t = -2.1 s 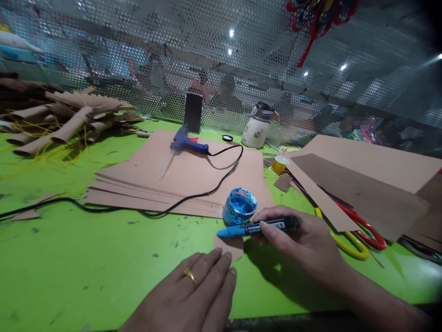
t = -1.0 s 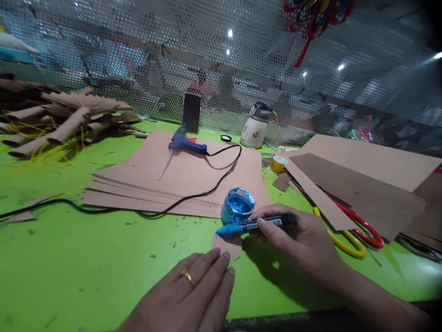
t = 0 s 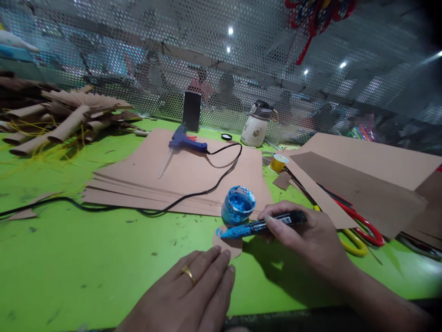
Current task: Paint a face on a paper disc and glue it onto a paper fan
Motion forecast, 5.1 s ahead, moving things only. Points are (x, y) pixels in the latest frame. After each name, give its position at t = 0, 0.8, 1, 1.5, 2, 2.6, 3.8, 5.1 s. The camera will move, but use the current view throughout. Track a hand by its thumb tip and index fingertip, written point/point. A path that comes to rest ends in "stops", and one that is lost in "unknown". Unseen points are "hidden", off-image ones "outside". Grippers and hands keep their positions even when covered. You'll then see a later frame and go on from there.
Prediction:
black marker with blue paint-covered tip: (263, 225) (267, 221) (266, 221) (274, 218) (270, 226) (268, 227) stops
left hand: (240, 322)/(234, 276) (241, 321)/(234, 274) (241, 323)/(234, 275) (240, 322)/(240, 285) (240, 325)/(240, 285) (236, 319)/(238, 285) (234, 313)/(240, 285) (235, 315)/(239, 286)
right hand: (265, 221)/(265, 226) (270, 213)/(267, 220) (269, 214)/(266, 220) (275, 208)/(274, 217) (269, 219)/(271, 224) (266, 223)/(267, 226) stops

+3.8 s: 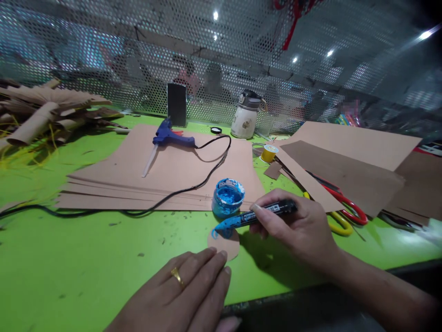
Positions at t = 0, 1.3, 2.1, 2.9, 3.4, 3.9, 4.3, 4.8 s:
black marker with blue paint-covered tip: (255, 217) (252, 217) (253, 216) (259, 217) (260, 218) (258, 218) (275, 207) (252, 176)
right hand: (253, 211)/(255, 215) (253, 213)/(254, 217) (253, 212)/(255, 217) (255, 209)/(259, 219) (257, 209)/(260, 217) (255, 211)/(259, 219) (279, 192)/(281, 205) (246, 166)/(249, 177)

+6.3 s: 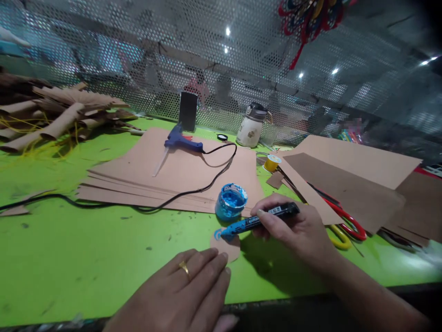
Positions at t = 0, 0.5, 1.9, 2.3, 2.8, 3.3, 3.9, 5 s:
black marker with blue paint-covered tip: (259, 220) (258, 224) (259, 226) (262, 226) (262, 226) (259, 225) (254, 229) (250, 187)
right hand: (257, 215)/(255, 218) (256, 224)/(254, 224) (258, 226)/(255, 227) (261, 222)/(258, 227) (260, 221)/(258, 226) (259, 220)/(258, 226) (256, 229)/(252, 231) (241, 183)/(243, 189)

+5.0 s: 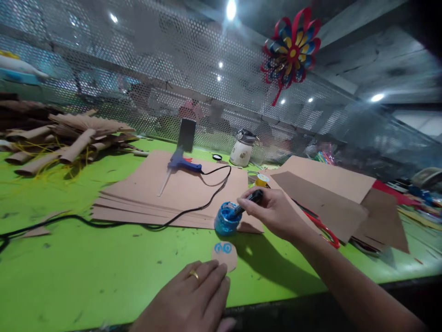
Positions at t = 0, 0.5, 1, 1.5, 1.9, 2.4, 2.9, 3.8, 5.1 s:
black marker with blue paint-covered tip: (246, 205) (246, 211) (264, 199) (259, 229) (251, 236) (249, 237) (250, 239) (250, 240) (254, 238)
right hand: (239, 202)/(240, 207) (241, 209)/(241, 212) (272, 186)/(267, 196) (265, 219)/(262, 223) (253, 235)/(251, 233) (252, 237)/(249, 234) (253, 238)/(251, 239) (254, 239)/(251, 238) (255, 232)/(254, 236)

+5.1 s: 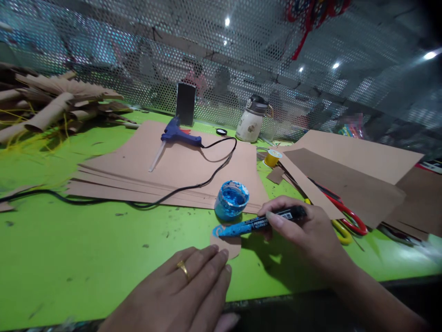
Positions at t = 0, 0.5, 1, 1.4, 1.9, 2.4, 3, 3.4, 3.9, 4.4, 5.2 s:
black marker with blue paint-covered tip: (262, 222) (255, 223) (258, 222) (257, 222) (255, 222) (259, 220) (266, 218) (260, 224) (259, 225) (277, 217) (282, 170)
left hand: (224, 302)/(231, 274) (222, 298)/(232, 273) (228, 302)/(233, 273) (222, 298)/(229, 274) (224, 300)/(232, 273) (227, 304)/(232, 274) (224, 302)/(234, 273) (225, 302)/(234, 273) (223, 306)/(232, 278) (225, 303)/(235, 274) (217, 313)/(241, 288)
right hand: (263, 216)/(261, 220) (260, 222)/(256, 221) (261, 220)/(257, 220) (261, 220)/(258, 220) (259, 222)/(255, 221) (262, 218)/(259, 218) (269, 211)/(267, 215) (265, 223)/(261, 224) (265, 223)/(261, 225) (284, 208)/(280, 212) (288, 153)/(279, 165)

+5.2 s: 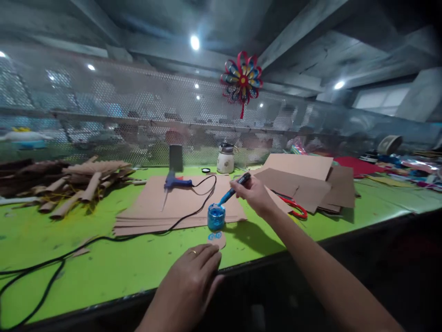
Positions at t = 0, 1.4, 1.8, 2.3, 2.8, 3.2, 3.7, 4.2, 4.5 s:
black marker with blue paint-covered tip: (233, 191) (237, 184) (236, 211) (228, 222) (228, 222) (228, 222) (232, 220) stops
right hand: (231, 183)/(234, 189) (238, 173)/(241, 184) (239, 199)/(239, 208) (226, 218)/(229, 221) (226, 219)/(229, 221) (227, 219)/(228, 221) (230, 214)/(233, 218) stops

